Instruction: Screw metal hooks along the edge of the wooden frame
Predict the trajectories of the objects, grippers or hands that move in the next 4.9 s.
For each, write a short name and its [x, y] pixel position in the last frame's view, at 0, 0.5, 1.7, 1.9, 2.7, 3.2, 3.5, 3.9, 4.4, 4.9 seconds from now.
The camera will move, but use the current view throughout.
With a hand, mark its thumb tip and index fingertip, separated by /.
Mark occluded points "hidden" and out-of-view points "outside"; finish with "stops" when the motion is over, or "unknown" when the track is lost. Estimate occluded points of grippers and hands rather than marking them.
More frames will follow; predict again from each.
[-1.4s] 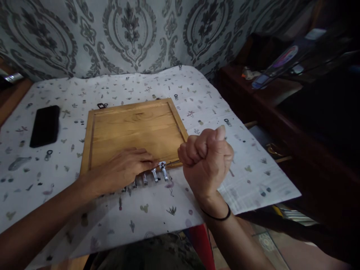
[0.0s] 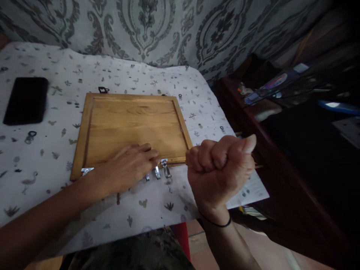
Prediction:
right hand: [245, 125]/[224, 172] [233, 121]/[216, 164] [193, 154]/[203, 152] [196, 154]/[203, 144] [189, 161]/[197, 154] [184, 155]/[189, 154] [197, 148]/[197, 147] [195, 147]/[196, 146] [190, 148]/[194, 140] [195, 149]/[205, 146]

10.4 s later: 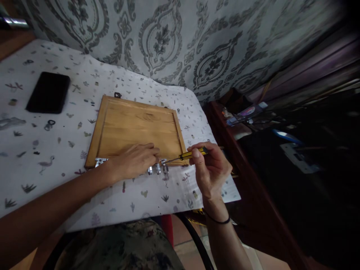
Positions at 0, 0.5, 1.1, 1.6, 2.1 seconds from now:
right hand: [192, 148]/[191, 150] [189, 150]/[190, 140] [187, 148]/[183, 146] [196, 138]/[189, 162] [214, 137]/[193, 154]

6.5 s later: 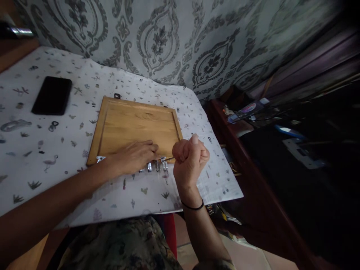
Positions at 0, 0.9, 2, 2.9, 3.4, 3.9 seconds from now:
yellow and black screwdriver: [173, 157] [172, 156] [171, 156] [170, 156] [163, 153] [160, 152]
right hand: [194, 132]/[188, 161] [196, 129]/[189, 158] [187, 129]/[185, 152] [189, 130]/[186, 160] [183, 126]/[183, 157] [177, 126]/[181, 156]

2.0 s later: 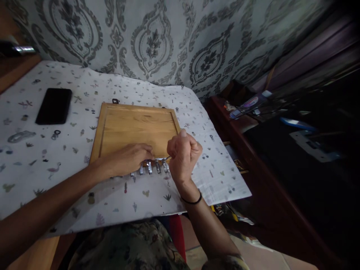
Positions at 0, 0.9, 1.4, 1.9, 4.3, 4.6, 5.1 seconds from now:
yellow and black screwdriver: [168, 157] [167, 157] [160, 155] [158, 154] [161, 154] [163, 154] [165, 152]
right hand: [182, 129]/[183, 153] [184, 130]/[184, 161] [177, 127]/[180, 158] [171, 127]/[178, 156] [164, 127]/[173, 146] [167, 125]/[174, 146] [170, 124]/[176, 144]

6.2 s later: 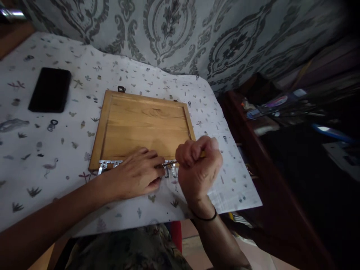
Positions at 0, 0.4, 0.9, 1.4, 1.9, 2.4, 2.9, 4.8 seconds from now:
yellow and black screwdriver: [177, 161] [171, 164] [178, 163] [171, 164] [174, 163] [167, 163] [171, 163] [180, 154]
right hand: [207, 131]/[196, 160] [197, 152]/[205, 174] [226, 137]/[202, 172] [194, 149]/[201, 172] [225, 141]/[199, 175] [191, 146]/[198, 170] [209, 145]/[195, 178] [183, 127]/[194, 154]

